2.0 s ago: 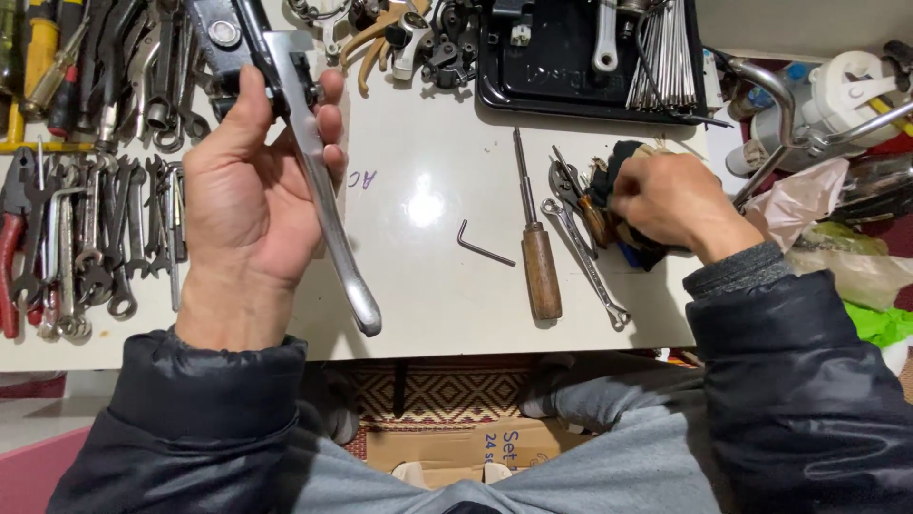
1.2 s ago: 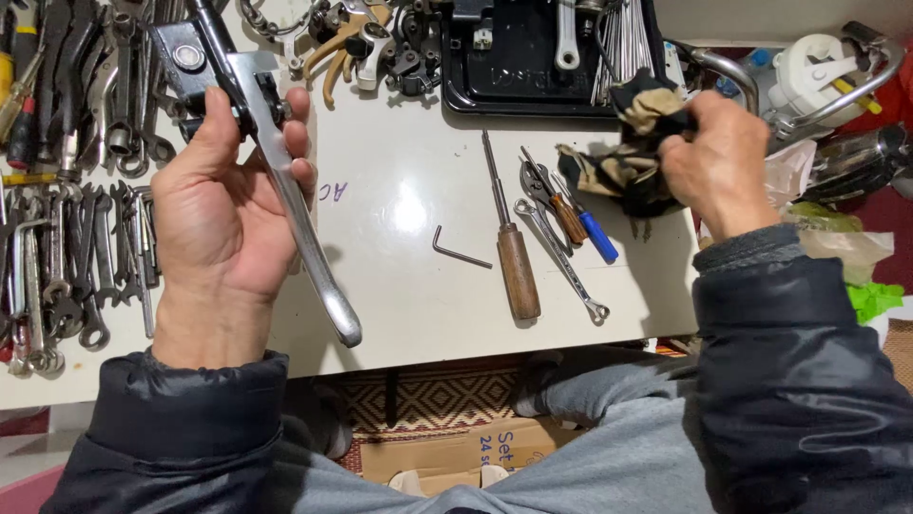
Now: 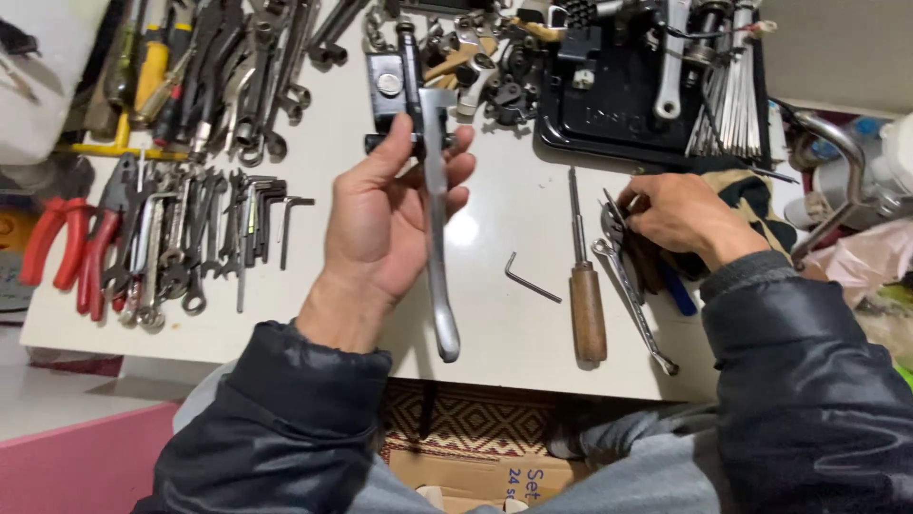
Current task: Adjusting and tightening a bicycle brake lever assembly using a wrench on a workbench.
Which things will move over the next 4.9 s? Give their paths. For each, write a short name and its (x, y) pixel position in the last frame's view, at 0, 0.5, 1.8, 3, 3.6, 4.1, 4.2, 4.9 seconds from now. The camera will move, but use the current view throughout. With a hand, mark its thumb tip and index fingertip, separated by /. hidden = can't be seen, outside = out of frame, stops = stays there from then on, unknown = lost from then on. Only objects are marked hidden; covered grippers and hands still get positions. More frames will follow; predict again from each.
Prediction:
brake lever assembly with silver lever and black body: (432, 168) (438, 163) (474, 166) (503, 172) (500, 159) stops
black open-end wrench: hidden hidden (531, 237) (536, 242) (502, 248) (498, 243) (494, 243) (490, 242)
left hand: (404, 118)/(451, 123) (411, 122)/(452, 132) (454, 156)/(405, 134) (488, 179)/(439, 106) (485, 177)/(446, 113) (488, 177)/(478, 153) (491, 174)/(496, 184) (493, 174)/(506, 184)
right hand: (638, 218)/(620, 210) (637, 218)/(632, 209) (512, 186)/(515, 172) (508, 189)/(520, 185) (496, 185)/(516, 195) (490, 188)/(512, 203) (490, 187)/(515, 204) (495, 194)/(517, 206)

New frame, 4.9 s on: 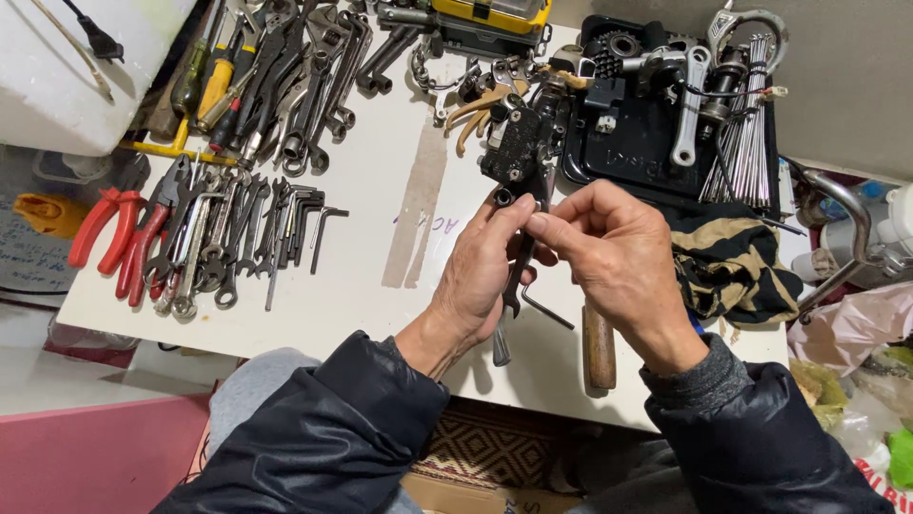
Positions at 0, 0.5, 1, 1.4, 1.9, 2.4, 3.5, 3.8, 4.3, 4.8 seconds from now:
brake lever assembly with silver lever and black body: (532, 183) (541, 185) (550, 189) (489, 183) (499, 184) (508, 178) (529, 191) (533, 190) (510, 176) (487, 160)
black open-end wrench: (521, 260) (522, 260) (525, 250) (472, 231) (478, 235) (485, 234) (501, 245) (505, 245) (487, 237) (471, 221)
silver offset ring wrench: (649, 350) (649, 350) (649, 350) (649, 350) (655, 338) (668, 272) (578, 259) (581, 258) (627, 211) (601, 220)
left hand: (529, 199)/(538, 209) (530, 192)/(554, 223) (528, 188)/(558, 224) (467, 156)/(527, 161) (480, 156)/(492, 190) (486, 164)/(508, 196) (508, 178)/(535, 205) (510, 176)/(534, 205) (489, 161)/(500, 202) (464, 148)/(483, 180)
right hand: (530, 216)/(549, 229) (532, 219)/(574, 165) (564, 203)/(571, 165) (635, 260)/(633, 263) (624, 307)/(639, 299) (655, 249)/(641, 237) (570, 221)/(563, 206) (579, 220)/(566, 209) (678, 208)/(692, 185) (648, 248)/(636, 228)

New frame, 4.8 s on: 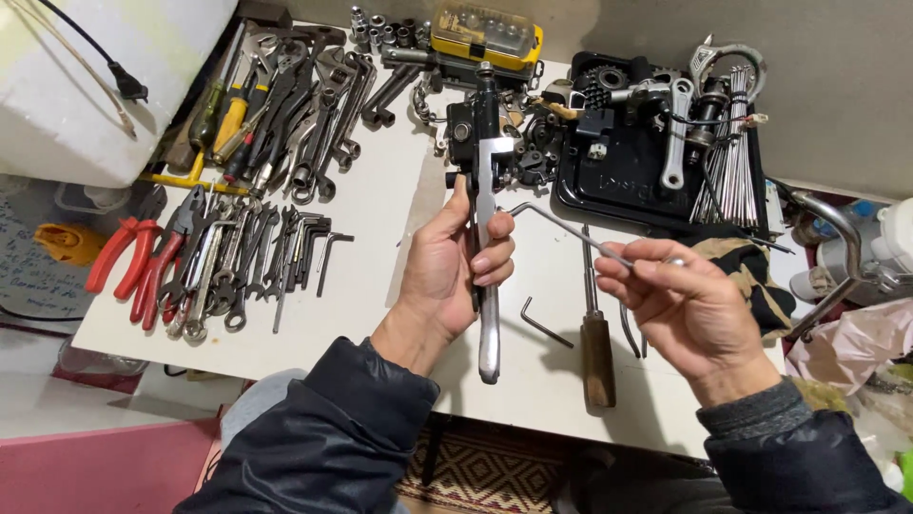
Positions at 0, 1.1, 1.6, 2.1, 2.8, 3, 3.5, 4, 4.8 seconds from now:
brake lever assembly with silver lever and black body: (485, 188) (481, 189) (484, 190) (488, 192) (502, 203) (502, 205) (505, 206) (525, 206) (524, 228)
black open-end wrench: (471, 246) (469, 248) (470, 249) (473, 248) (485, 259) (486, 259) (489, 260) (500, 266) (502, 280)
silver offset ring wrench: (592, 243) (586, 290) (564, 286) (609, 256) (575, 258) (569, 255) (564, 255) (569, 300) (580, 283)
left hand: (463, 178)/(481, 207) (456, 178)/(483, 197) (457, 180)/(483, 200) (462, 182)/(486, 203) (478, 190)/(502, 218) (480, 188)/(505, 216) (485, 191)/(508, 219) (506, 196)/(525, 226) (507, 209)/(531, 236)
right hand: (640, 268)/(628, 250) (613, 308)/(602, 293) (569, 293)/(567, 281) (611, 241)/(597, 215) (578, 229)/(568, 192) (570, 228)/(562, 194) (564, 227)/(557, 195) (569, 236)/(543, 233) (577, 241)/(561, 229)

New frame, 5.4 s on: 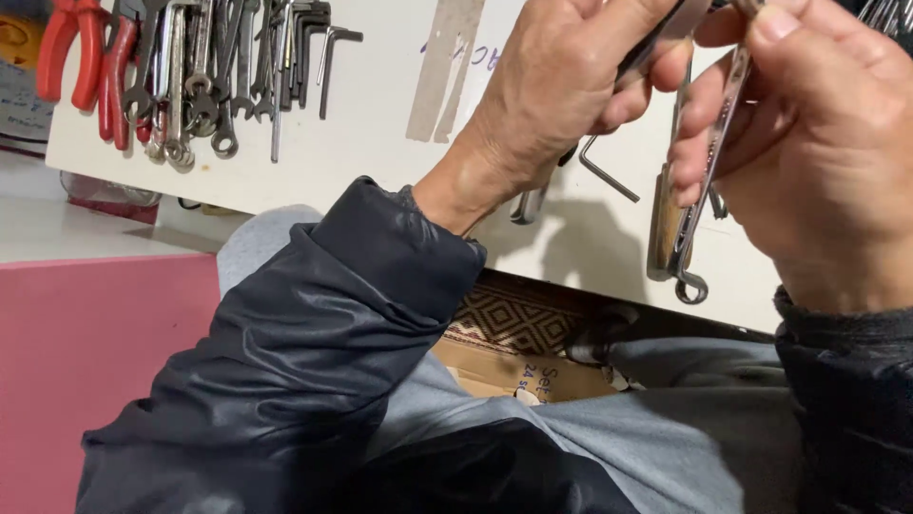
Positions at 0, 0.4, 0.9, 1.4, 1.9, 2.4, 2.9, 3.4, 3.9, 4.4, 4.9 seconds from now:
brake lever assembly with silver lever and black body: (659, 36) (657, 48) (669, 5) (663, 17) (742, 2) outside (683, 39) (668, 46) (660, 48) (685, 12) (669, 54)
black open-end wrench: (602, 98) (616, 104) (599, 107) (604, 108) (652, 83) (619, 89) (613, 122) (608, 123) (603, 126) (617, 108) (611, 125)
silver offset ring wrench: (713, 150) (720, 144) (737, 105) (694, 117) (706, 162) (774, 145) (745, 84) (723, 93) (720, 105) (752, 200) (735, 123)
left hand: outside/(663, 80) outside/(676, 34) outside/(683, 22) outside/(690, 36) outside/(723, 33) outside (663, 5)/(686, 59) (648, 9)/(682, 62) (641, 7)/(668, 72) outside/(684, 40) (651, 14)/(679, 75)
right hand: (754, 18)/(706, 41) (748, 36)/(711, 63) (774, 20)/(761, 20) (732, 47)/(720, 48) (764, 51)/(728, 77) (834, 35)/(805, 62) (772, 63)/(754, 71) (745, 63)/(744, 55) (730, 68)/(724, 70) (754, 67)/(727, 94) (748, 75)/(733, 82)

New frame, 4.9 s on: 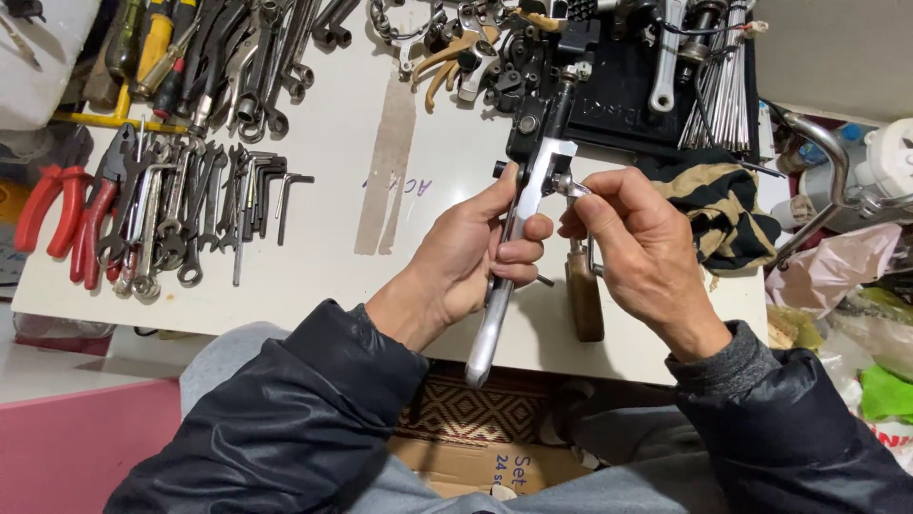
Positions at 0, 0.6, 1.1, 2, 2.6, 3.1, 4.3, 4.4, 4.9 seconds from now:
brake lever assembly with silver lever and black body: (534, 186) (528, 172) (524, 166) (536, 177) (532, 187) (533, 189) (538, 189) (538, 189) (541, 181)
silver offset ring wrench: (586, 228) (560, 254) (596, 264) (569, 277) (586, 248) (570, 253) (573, 227) (572, 230) (578, 259)
left hand: (515, 162)/(544, 198) (508, 147)/(525, 193) (509, 146)/(529, 180) (514, 152)/(535, 191) (520, 162)/(529, 199) (518, 163)/(529, 207) (523, 169)/(535, 202) (521, 172)/(533, 204) (519, 159)/(543, 195)
right hand: (584, 198)/(579, 201) (570, 189)/(556, 198) (601, 191)/(585, 205) (571, 193)/(556, 211) (585, 202)/(574, 209) (569, 200)/(559, 215) (577, 197)/(571, 199) (576, 199)/(570, 201) (588, 189)/(565, 200)

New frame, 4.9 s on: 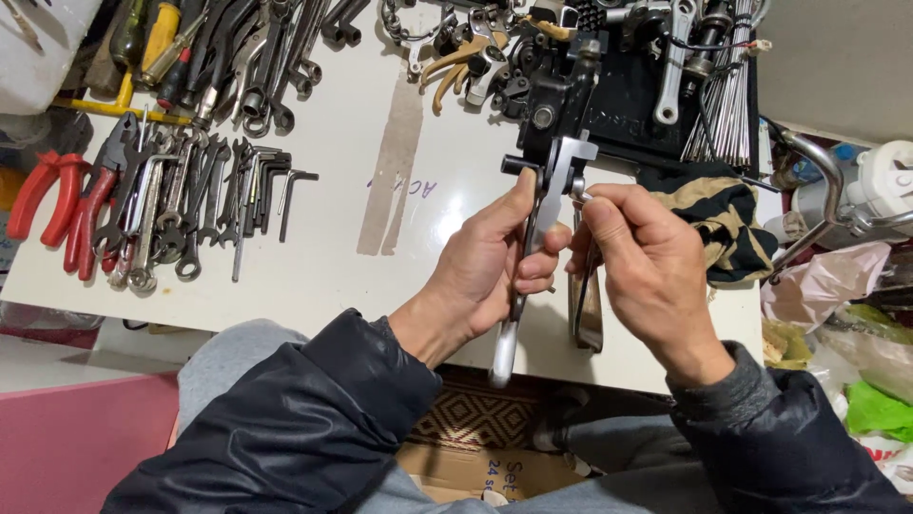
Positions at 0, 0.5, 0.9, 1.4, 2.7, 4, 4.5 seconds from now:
silver offset ring wrench: (586, 267) (614, 292) (597, 213) (614, 295) (608, 267) (596, 209) (586, 207)
left hand: (532, 166)/(553, 202) (551, 168)/(566, 203) (543, 177)/(555, 215) (544, 166)/(565, 190) (545, 169)/(572, 200) (543, 172)/(554, 209) (535, 173)/(552, 209)
right hand: (599, 198)/(575, 208) (617, 204)/(596, 221) (596, 215)/(598, 214) (600, 192)/(575, 216) (606, 194)/(586, 217) (605, 204)/(598, 215) (584, 202)/(581, 211)

